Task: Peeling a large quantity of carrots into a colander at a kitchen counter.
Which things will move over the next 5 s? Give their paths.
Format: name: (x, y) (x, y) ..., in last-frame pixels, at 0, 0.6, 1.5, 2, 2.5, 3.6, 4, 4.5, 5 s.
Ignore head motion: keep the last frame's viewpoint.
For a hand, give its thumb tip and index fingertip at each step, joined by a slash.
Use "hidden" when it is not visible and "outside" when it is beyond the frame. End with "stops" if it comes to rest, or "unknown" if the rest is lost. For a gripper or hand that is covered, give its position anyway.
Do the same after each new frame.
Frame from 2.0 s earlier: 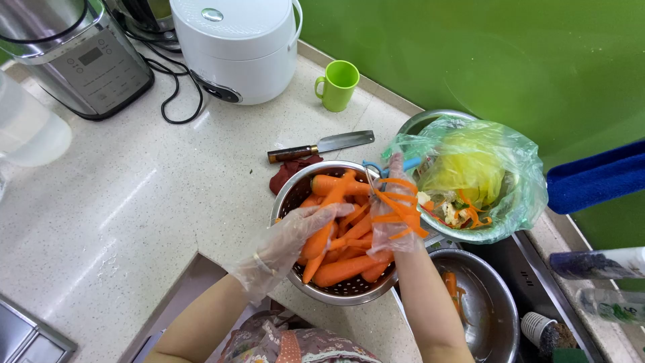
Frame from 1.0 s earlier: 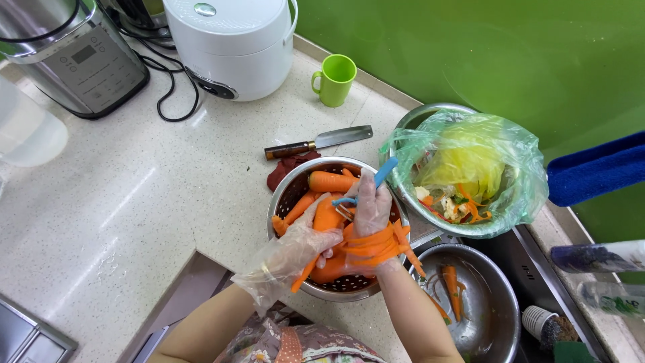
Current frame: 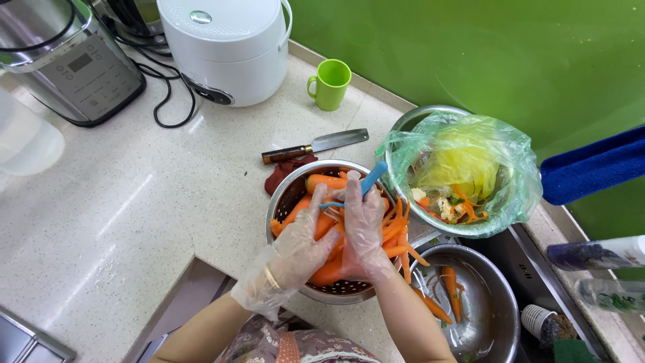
blue vegetable peeler: (353, 196) (367, 189) (365, 196) (377, 186) (362, 197) (379, 179) (370, 186) (405, 181) (408, 191)
thick tapered carrot: (324, 230) (317, 229) (332, 226) (334, 221) (331, 223) (339, 212) (335, 212) (448, 306) (471, 310)
long slender carrot: (333, 272) (333, 272) (333, 272) (333, 272) (333, 272) (333, 272) (333, 272) (333, 272) (367, 253)
left hand: (340, 234)/(325, 188) (336, 237)/(340, 202) (343, 238)/(333, 186) (347, 237)/(345, 197) (342, 230)/(326, 188) (313, 225)/(326, 183) (306, 225)/(323, 185) (430, 333)/(435, 301) (351, 268)/(359, 229)
right hand: (349, 176)/(341, 192) (381, 169)/(359, 189) (369, 174)/(352, 191) (390, 167)/(371, 185) (361, 176)/(352, 199) (392, 162)/(375, 179) (380, 163)/(361, 185) (407, 166)/(400, 178) (421, 173)/(409, 187)

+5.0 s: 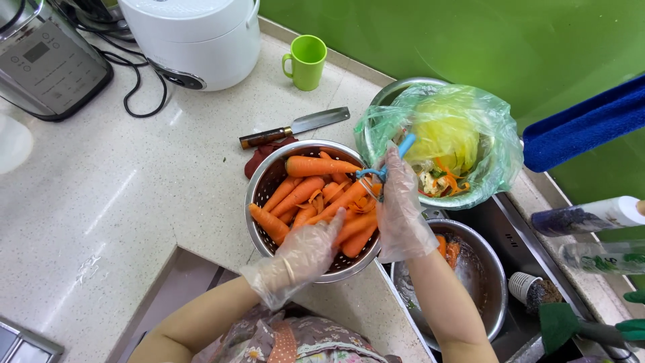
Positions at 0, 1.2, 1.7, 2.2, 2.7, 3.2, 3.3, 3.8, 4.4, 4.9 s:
blue vegetable peeler: (386, 166) (355, 152) (374, 149) (357, 150) (347, 152) (346, 151) (365, 144) (353, 149) (366, 142) (349, 145)
long slender carrot: (348, 231) (291, 197) (305, 220) (297, 210) (291, 205) (299, 203) (299, 210) (296, 207) (296, 211) (299, 201)
left hand: (333, 247)/(340, 208) (303, 180)/(317, 188) (294, 199)/(309, 208) (289, 199)/(307, 203) (291, 187)/(312, 200) (293, 180)/(301, 201) (295, 184)/(302, 204) (289, 177)/(311, 194) (292, 176)/(314, 178) (290, 176)/(305, 187)
right hand: (397, 147)/(386, 162) (358, 141)/(346, 162) (379, 131)/(367, 145) (361, 134)/(346, 152) (349, 135)/(337, 154) (346, 131)/(332, 157) (367, 123)/(352, 139) (360, 127)/(345, 149) (367, 120)/(355, 140) (350, 125)/(341, 145)

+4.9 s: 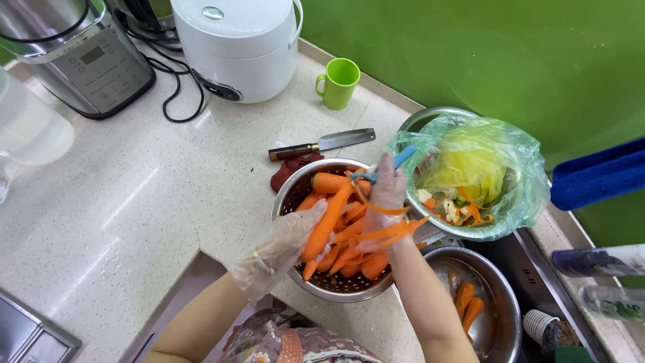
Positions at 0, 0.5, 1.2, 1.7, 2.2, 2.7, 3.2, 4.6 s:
blue vegetable peeler: (381, 172) (354, 198) (386, 178) (382, 194) (373, 191) (359, 204) (369, 203) (374, 202)
long slender carrot: (328, 222) (329, 214) (323, 191) (331, 225) (316, 250) (322, 250) (322, 249) (336, 232)
left hand: (320, 196)/(331, 208) (324, 198)/(332, 221) (340, 214)/(338, 201) (311, 236)/(333, 208) (355, 240)/(346, 206) (343, 242)/(339, 203) (352, 248)/(335, 206) (343, 238)/(335, 193)
right hand: (385, 154)/(373, 172) (357, 173)/(344, 202) (388, 157)/(378, 177) (384, 169)/(370, 193) (379, 170)/(367, 192) (357, 174)/(351, 197) (369, 177)/(358, 202) (384, 181)/(371, 196)

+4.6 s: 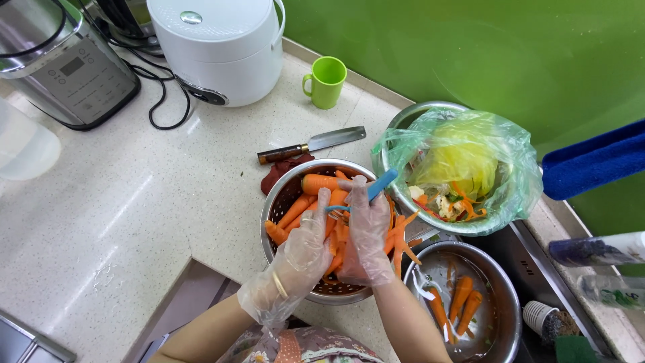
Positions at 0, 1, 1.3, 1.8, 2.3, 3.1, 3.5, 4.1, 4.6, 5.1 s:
blue vegetable peeler: (360, 201) (390, 176) (407, 187) (366, 211) (388, 212) (343, 212) (347, 203) (339, 214) (336, 214) (338, 219)
long slender carrot: (326, 232) (369, 270) (428, 301) (470, 324) stops
medium tapered carrot: (276, 233) (276, 233) (276, 233) (353, 221) (379, 228) (307, 232) (300, 218) (307, 210) (311, 218) (313, 217)
left hand: (331, 238)/(320, 194) (363, 294)/(371, 247) (421, 317)/(435, 295) (313, 228)/(307, 192) (321, 227)/(314, 190) (323, 200)/(328, 202) (307, 188)/(322, 194) (331, 184)/(327, 212) (306, 188)/(310, 199) (314, 193)/(328, 210)
right hand: (368, 179)/(357, 194) (395, 165)/(389, 173) (415, 171)/(404, 179) (372, 191)/(360, 206) (398, 198)/(379, 206) (337, 193)/(333, 210) (354, 180)/(340, 203) (343, 189)/(331, 216) (341, 183)/(330, 209) (341, 191)/(328, 219)

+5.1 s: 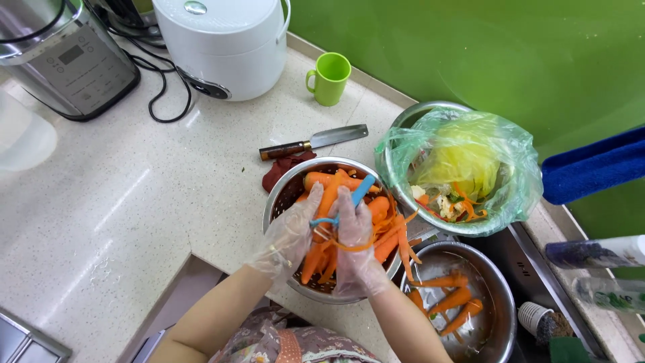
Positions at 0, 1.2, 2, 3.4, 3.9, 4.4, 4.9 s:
blue vegetable peeler: (342, 211) (381, 183) (345, 199) (389, 179) (376, 193) (370, 202) (364, 195)
medium tapered carrot: (328, 204) (326, 217) (327, 202) (333, 221) (348, 224) (338, 229) (335, 225)
left hand: (318, 184)/(331, 202) (326, 188)/(343, 187) (327, 189)/(326, 209) (336, 203)/(335, 212) (366, 240)/(342, 191) (353, 241)/(354, 204) (344, 241)/(324, 194)
right hand: (345, 183)/(331, 211) (376, 166)/(367, 183) (356, 176)/(339, 201) (400, 168)/(385, 177) (377, 185)/(355, 199) (373, 186)/(355, 205) (370, 177)/(354, 198)

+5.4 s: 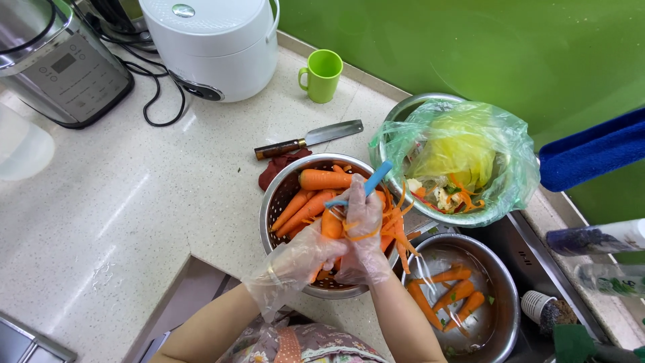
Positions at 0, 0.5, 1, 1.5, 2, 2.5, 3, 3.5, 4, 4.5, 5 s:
blue vegetable peeler: (357, 195) (379, 184) (374, 196) (373, 190) (382, 185) (449, 178) (399, 193) (380, 174) (361, 182) (350, 192) (345, 194)
stout carrot with dark stem end: (329, 180) (329, 180) (329, 180) (329, 180) (329, 180) (329, 180) (336, 175) (327, 235) (321, 234) (316, 227) (316, 227)
left hand: (351, 248)/(336, 217) (342, 248)/(336, 199) (342, 241)/(332, 202) (335, 241)/(328, 195) (341, 241)/(330, 193) (422, 263)/(437, 240) (349, 182)/(340, 163) (324, 203)/(337, 234) (315, 191)/(322, 215) (313, 196)/(332, 217) (318, 193)/(315, 207)
right hand: (360, 175)/(344, 198) (385, 173)/(365, 194) (375, 178)/(354, 193) (380, 177)/(360, 193) (392, 173)/(378, 184) (464, 160)/(444, 178) (406, 176)/(389, 191) (386, 164)/(378, 177) (348, 170)/(353, 186) (350, 171)/(341, 194) (347, 175)/(344, 192)

